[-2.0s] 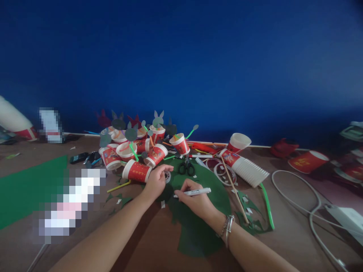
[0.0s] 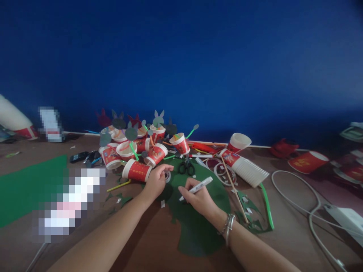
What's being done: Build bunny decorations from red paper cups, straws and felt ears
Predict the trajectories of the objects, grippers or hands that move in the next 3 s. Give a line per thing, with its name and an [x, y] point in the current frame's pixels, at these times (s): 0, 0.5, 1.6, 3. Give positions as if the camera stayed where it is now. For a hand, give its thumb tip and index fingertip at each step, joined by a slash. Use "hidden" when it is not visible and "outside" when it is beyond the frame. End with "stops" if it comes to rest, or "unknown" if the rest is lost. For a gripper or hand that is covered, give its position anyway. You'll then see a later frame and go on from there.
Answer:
white marker pen: [197, 188] [192, 194] [197, 188] [198, 187]
right hand: [180, 188]/[189, 194] [175, 196]/[182, 200] [182, 187]/[189, 192] [185, 186]/[192, 192]

